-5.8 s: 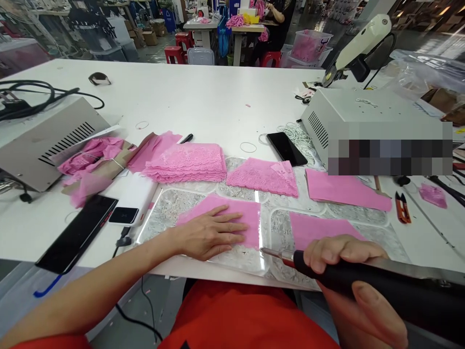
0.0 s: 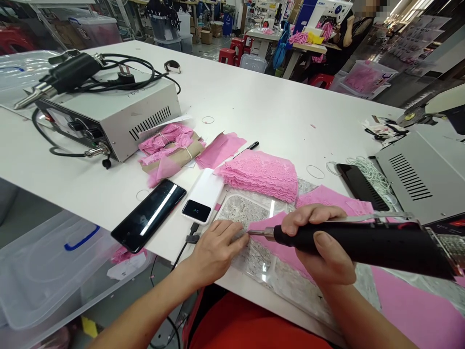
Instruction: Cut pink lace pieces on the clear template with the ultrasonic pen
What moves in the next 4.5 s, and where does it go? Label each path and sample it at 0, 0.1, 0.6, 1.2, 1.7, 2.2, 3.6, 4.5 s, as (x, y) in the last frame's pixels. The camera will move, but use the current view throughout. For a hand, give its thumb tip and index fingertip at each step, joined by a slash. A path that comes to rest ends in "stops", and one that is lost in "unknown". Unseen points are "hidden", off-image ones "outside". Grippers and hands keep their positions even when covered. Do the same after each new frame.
black ultrasonic pen: (360, 242) (362, 242) (364, 234) (359, 234) (359, 233) outside outside outside
left hand: (235, 238)/(249, 237) (235, 239)/(249, 237) (229, 237)/(251, 233) (231, 237)/(250, 233) (230, 237)/(250, 233) (244, 237)/(265, 235) (269, 237)/(283, 231) (267, 238)/(284, 234)
right hand: (316, 232)/(315, 223) (315, 230)/(314, 224) (324, 220)/(324, 212) (319, 222)/(319, 216) (317, 221)/(317, 216) (399, 214)/(402, 207) outside outside

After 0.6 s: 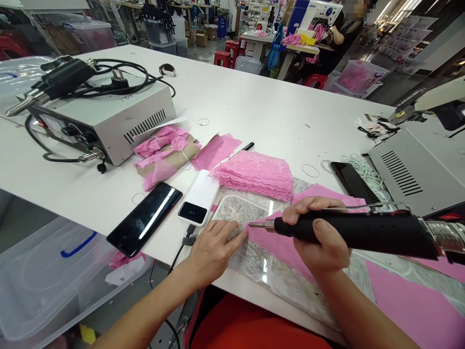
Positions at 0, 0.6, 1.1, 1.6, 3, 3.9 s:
black ultrasonic pen: (352, 231) (348, 231) (347, 230) (449, 229) outside outside
left hand: (225, 238)/(247, 233) (227, 238)/(247, 234) (227, 238)/(246, 234) (240, 237)/(261, 234) (265, 236)/(279, 231) (264, 238)/(280, 233)
right hand: (315, 218)/(315, 210) (310, 220)/(310, 214) (308, 219)/(309, 214) (387, 210)/(389, 203) outside outside

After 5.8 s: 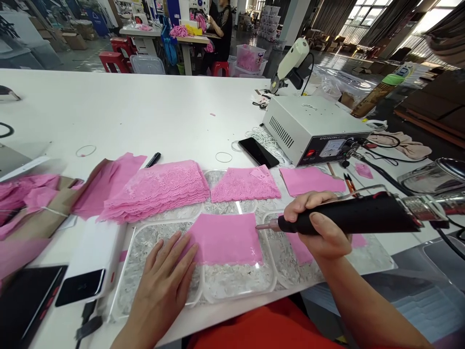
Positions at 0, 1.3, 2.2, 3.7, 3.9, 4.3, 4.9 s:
black ultrasonic pen: (349, 216) (284, 198) (240, 204) (207, 230) (204, 231) (267, 212) outside
left hand: (188, 261)/(199, 246) (179, 282)/(189, 266) (171, 294)/(180, 273) (171, 298)/(180, 277) (170, 298)/(179, 276) (170, 293)/(176, 273) (299, 262)/(304, 251)
right hand: (312, 214)/(309, 207) (255, 198)/(255, 191) (211, 207)/(213, 201) (178, 235)/(183, 226) (178, 236)/(182, 227) (226, 219)/(227, 206) (430, 206)/(426, 199)

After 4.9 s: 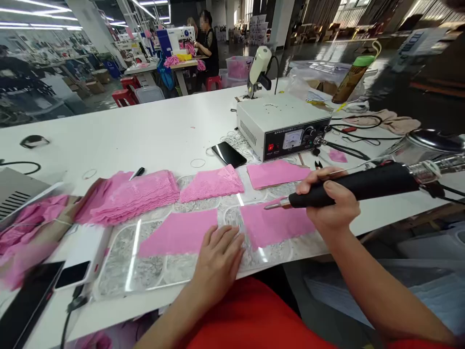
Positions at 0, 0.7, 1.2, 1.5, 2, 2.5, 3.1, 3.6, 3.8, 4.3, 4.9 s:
black ultrasonic pen: (356, 186) (299, 174) (292, 175) (291, 174) (294, 179) (291, 179) (300, 181) (309, 177) (319, 171) (313, 173) (312, 173)
left hand: (238, 246)/(244, 237) (256, 242)/(256, 224) (256, 243)/(256, 224) (256, 242)/(255, 224) (263, 255)/(264, 245) (266, 257)/(264, 246) (267, 261)/(264, 249) (260, 250)/(260, 239) (253, 237)/(253, 221) stops
right hand: (323, 182)/(322, 176) (276, 177)/(274, 172) (269, 179)/(268, 175) (267, 178)/(267, 174) (274, 183)/(272, 179) (271, 184)/(270, 182) (281, 190)/(276, 186) (289, 183)/(285, 178) (296, 175)/(294, 170) (290, 177)/(289, 172) (289, 176)/(288, 173)

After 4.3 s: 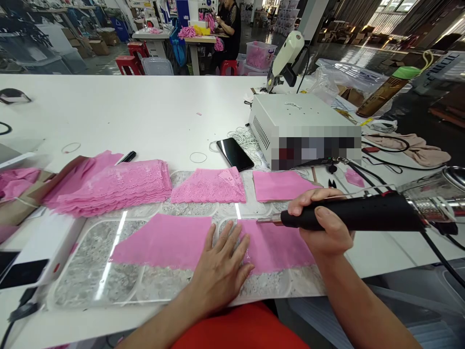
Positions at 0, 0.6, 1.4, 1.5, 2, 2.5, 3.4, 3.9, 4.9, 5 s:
black ultrasonic pen: (352, 213) (350, 214) (410, 227) (406, 225) (400, 222) (384, 222) (428, 244) (416, 241) outside outside
left hand: (250, 261)/(250, 238) (253, 263)/(251, 238) (248, 257)/(252, 237) (249, 257)/(252, 237) (249, 256)/(252, 237) (248, 256)/(252, 236) (244, 254)/(252, 234) (244, 253)/(254, 234) (244, 254)/(258, 233) (245, 254)/(259, 233)
right hand: (316, 208)/(314, 201) (316, 208)/(314, 202) (378, 211)/(378, 205) (375, 211)/(375, 205) (371, 209)/(372, 206) (354, 209)/(356, 205) (406, 225)/(408, 220) (398, 221)/(402, 219) (452, 249)/(451, 242) outside

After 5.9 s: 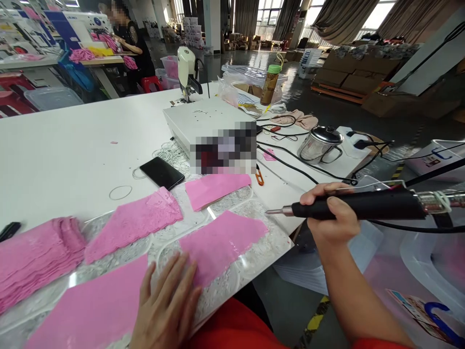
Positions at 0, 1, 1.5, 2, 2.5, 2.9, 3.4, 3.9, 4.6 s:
black ultrasonic pen: (360, 206) (340, 218) (315, 217) (289, 217) stops
pink lace piece: (220, 243) (220, 243) (210, 244) (143, 293) (84, 336) (79, 341) (80, 342) (44, 324) outside
left hand: (190, 284)/(198, 265) (270, 241)/(269, 239) (261, 239)/(267, 243) (64, 305)/(63, 315) outside outside outside outside outside/(7, 314)
right hand: (327, 198)/(327, 192) (332, 212)/(346, 207) unknown

